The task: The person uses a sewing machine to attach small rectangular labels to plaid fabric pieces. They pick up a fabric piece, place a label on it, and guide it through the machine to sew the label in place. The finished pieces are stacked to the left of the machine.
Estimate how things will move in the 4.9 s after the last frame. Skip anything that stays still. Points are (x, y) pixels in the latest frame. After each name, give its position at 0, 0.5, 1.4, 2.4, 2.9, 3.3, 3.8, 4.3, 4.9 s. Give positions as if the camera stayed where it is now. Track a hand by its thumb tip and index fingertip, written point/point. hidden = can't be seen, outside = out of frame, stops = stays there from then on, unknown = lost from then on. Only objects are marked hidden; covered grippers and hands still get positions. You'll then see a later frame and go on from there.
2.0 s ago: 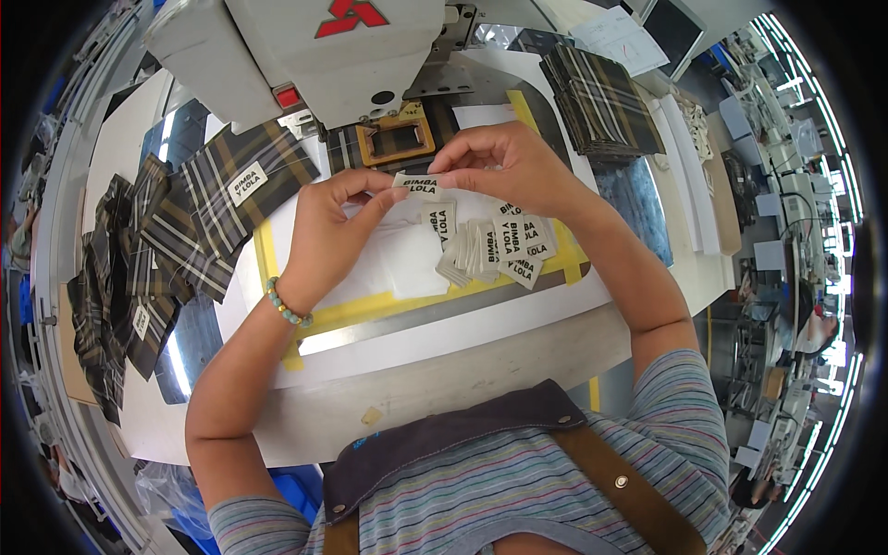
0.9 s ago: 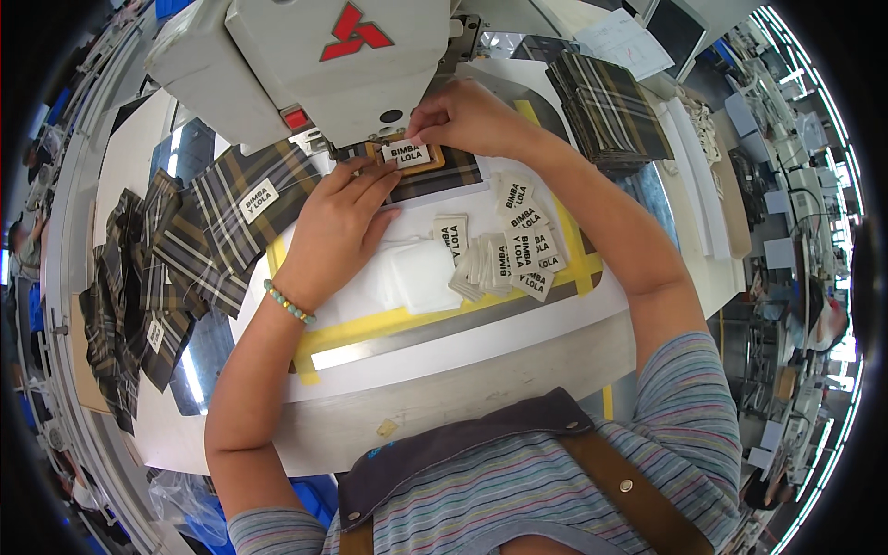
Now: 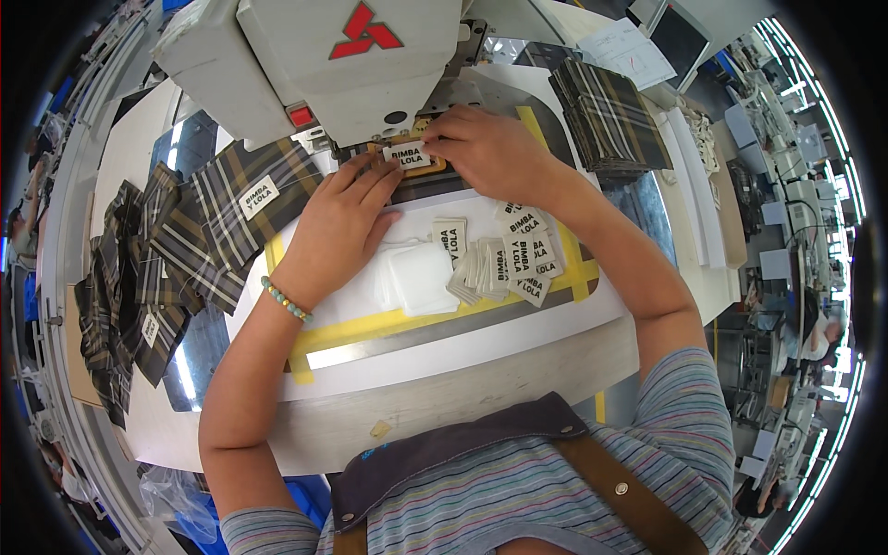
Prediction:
left hand: (390, 214)/(397, 172) (392, 215)/(395, 171) (362, 221)/(363, 176) (342, 232)/(347, 188) (298, 233)/(307, 203) (349, 220)/(365, 198) (388, 198)/(399, 161) (386, 200)/(401, 166) (388, 183)/(398, 155)
right hand: (452, 159)/(431, 151) (432, 175)/(406, 166) (431, 172)/(400, 165) (424, 163)/(396, 156) (501, 128)/(485, 113) (499, 127)/(488, 113) (515, 126)/(503, 117) (517, 125)/(506, 117) (521, 133)/(506, 122)

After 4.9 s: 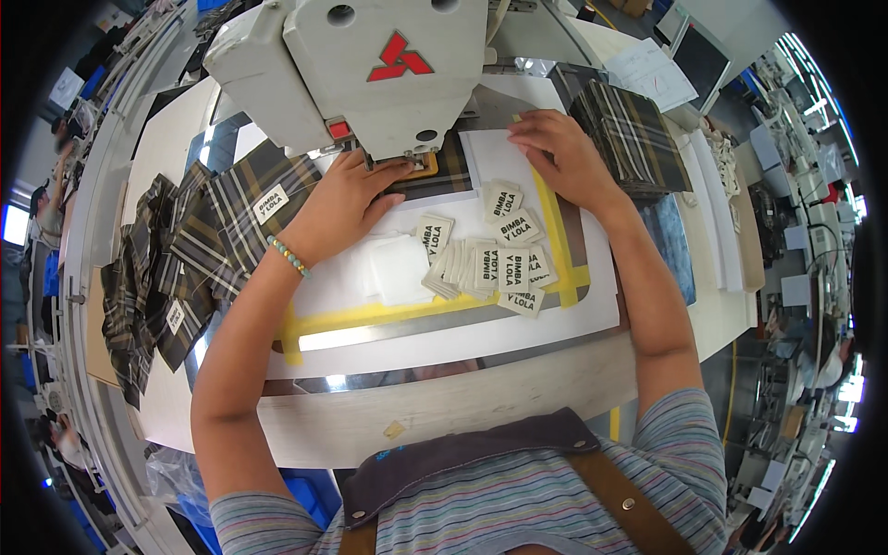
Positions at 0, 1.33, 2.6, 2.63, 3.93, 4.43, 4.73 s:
cream BIMBA Y LOLA label: (413, 164) (424, 167) (295, 201) (294, 203) (289, 208) stops
dark plaid fabric piece: (416, 169) (419, 168) (294, 192) (294, 194) (283, 204) stops
thin white backing sheet: hidden (403, 271) (403, 271) (403, 271) (413, 215) (437, 207) (435, 183)
left hand: (397, 198)/(409, 171) (374, 194)/(363, 187) (309, 210)/(298, 162) (309, 209)/(299, 165) (401, 231)/(400, 220) (406, 239)/(411, 216) (421, 252)/(424, 208)
right hand: (529, 152)/(515, 141) (483, 190)/(484, 180) (436, 262)/(436, 242) (431, 263)/(433, 243) (437, 204)/(435, 193) (474, 183)/(481, 181) (463, 158)/(465, 152)

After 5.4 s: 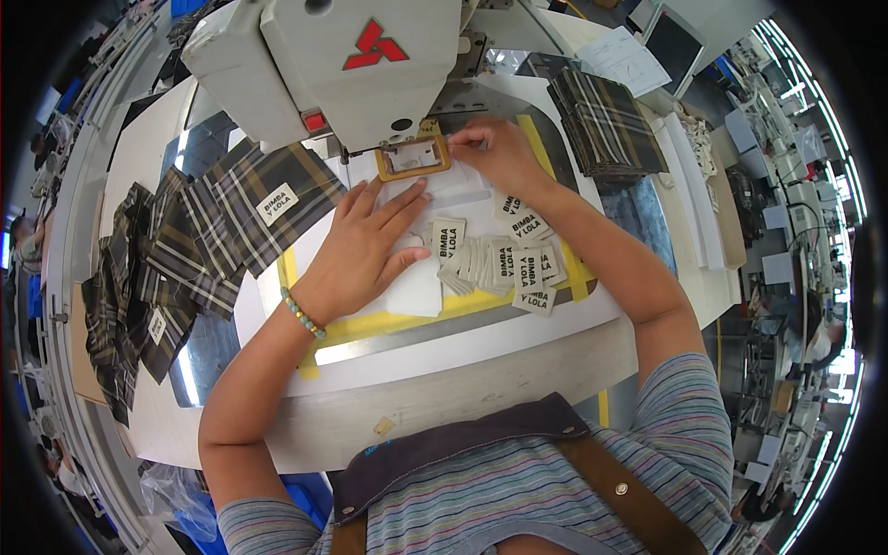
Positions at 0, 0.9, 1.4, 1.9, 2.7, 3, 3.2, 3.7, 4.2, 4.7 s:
dark plaid fabric piece: (612, 123) (612, 123) (612, 123) (612, 123) (612, 123) (605, 119) (604, 118) (597, 105) (513, 135) (461, 141)
left hand: (420, 250)/(422, 201) (411, 245)/(408, 195) (405, 246)/(401, 197) (418, 246)/(411, 185) (417, 238)/(407, 174) (419, 251)/(409, 190) (436, 271)/(432, 207) (446, 249)/(465, 204) (465, 179)/(470, 173) (416, 192)/(414, 189)
right hand: (451, 152)/(451, 147) (467, 189)/(456, 161) (439, 227)/(433, 181) (431, 223)/(430, 178) (509, 176)/(507, 145) (615, 164)/(614, 147) (615, 157)/(613, 147) (573, 127)/(569, 117) (515, 188)/(516, 182) (512, 176)/(512, 167)

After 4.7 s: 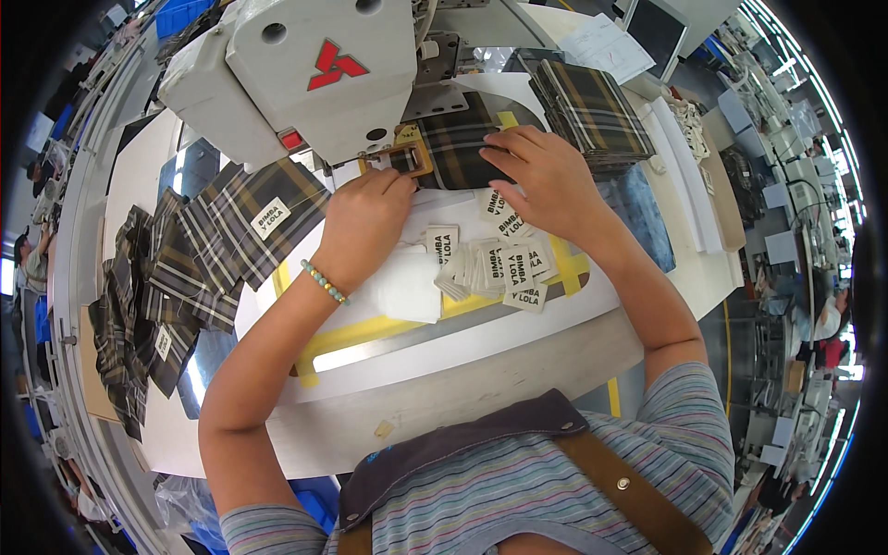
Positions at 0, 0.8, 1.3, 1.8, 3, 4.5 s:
dark plaid fabric piece: (447, 143) (395, 175) stops
cream BIMBA Y LOLA label: (497, 204) (497, 204) (497, 204) (497, 204) (497, 204) (516, 189)
left hand: (405, 197)/(403, 194) (351, 259)/(354, 218) (347, 260)/(363, 220) (342, 256)/(352, 225) (335, 260)/(350, 222) (492, 292)/(523, 247)
right hand: (498, 174)/(498, 165) (469, 214)/(457, 176) (483, 215)/(460, 179) (484, 218)/(459, 186) (549, 145)/(532, 117) (527, 177)/(519, 174)

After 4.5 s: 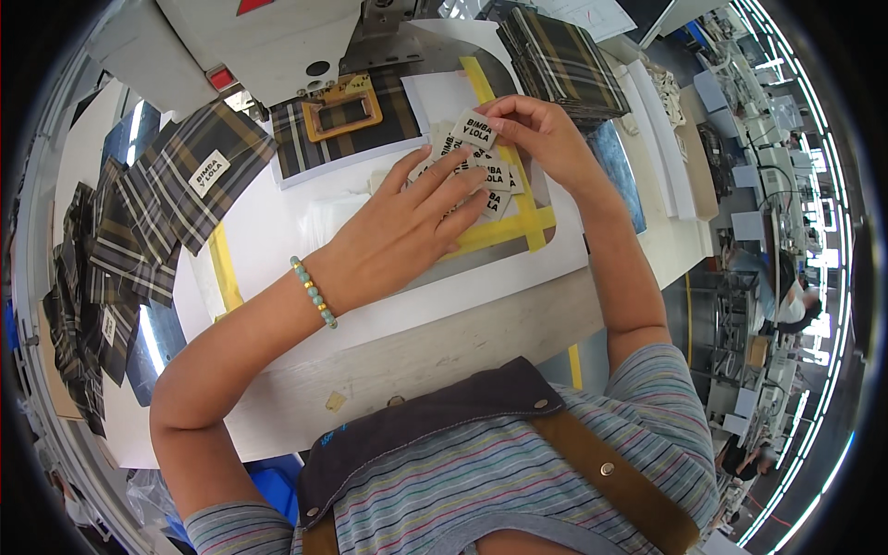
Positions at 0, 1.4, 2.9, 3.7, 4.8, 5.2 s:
cream BIMBA Y LOLA label: (475, 133) (359, 106) (342, 113) (341, 111) (328, 114) (326, 117)
left hand: (446, 247)/(482, 197) (315, 163)/(312, 148) (330, 173)/(335, 129) (318, 171)/(331, 127) (299, 159)/(299, 135) (302, 167)/(303, 135)
right hand: (487, 123)/(478, 120) (369, 95)/(368, 93) (378, 120)/(359, 110) (403, 111)/(354, 113) (376, 137)/(337, 130) (378, 138)/(336, 129)

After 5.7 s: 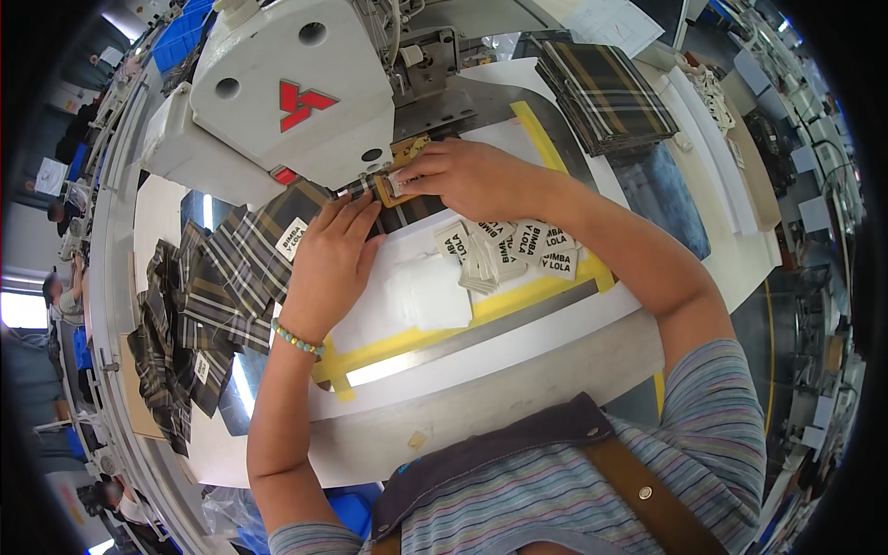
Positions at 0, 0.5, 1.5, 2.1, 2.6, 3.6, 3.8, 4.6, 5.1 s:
dark plaid fabric piece: (402, 198) (402, 198) (402, 198) (402, 198) (402, 198) (402, 198) (402, 198) (382, 196) (396, 187)
left hand: (374, 239)/(373, 205) (374, 242)/(371, 209) (340, 256)/(343, 219) (376, 247)/(391, 216) (383, 225)/(391, 193) (380, 215)/(386, 183) (375, 210)/(381, 180) (363, 229)/(346, 195) (373, 223)/(359, 215)
right hand: (441, 191)/(408, 189) (439, 192)/(405, 190) (453, 164)/(426, 157) (508, 118)/(490, 108) (511, 119)/(492, 111) (510, 124)/(493, 117) (508, 124)/(491, 117) (464, 195)/(457, 172) (472, 197)/(470, 188)

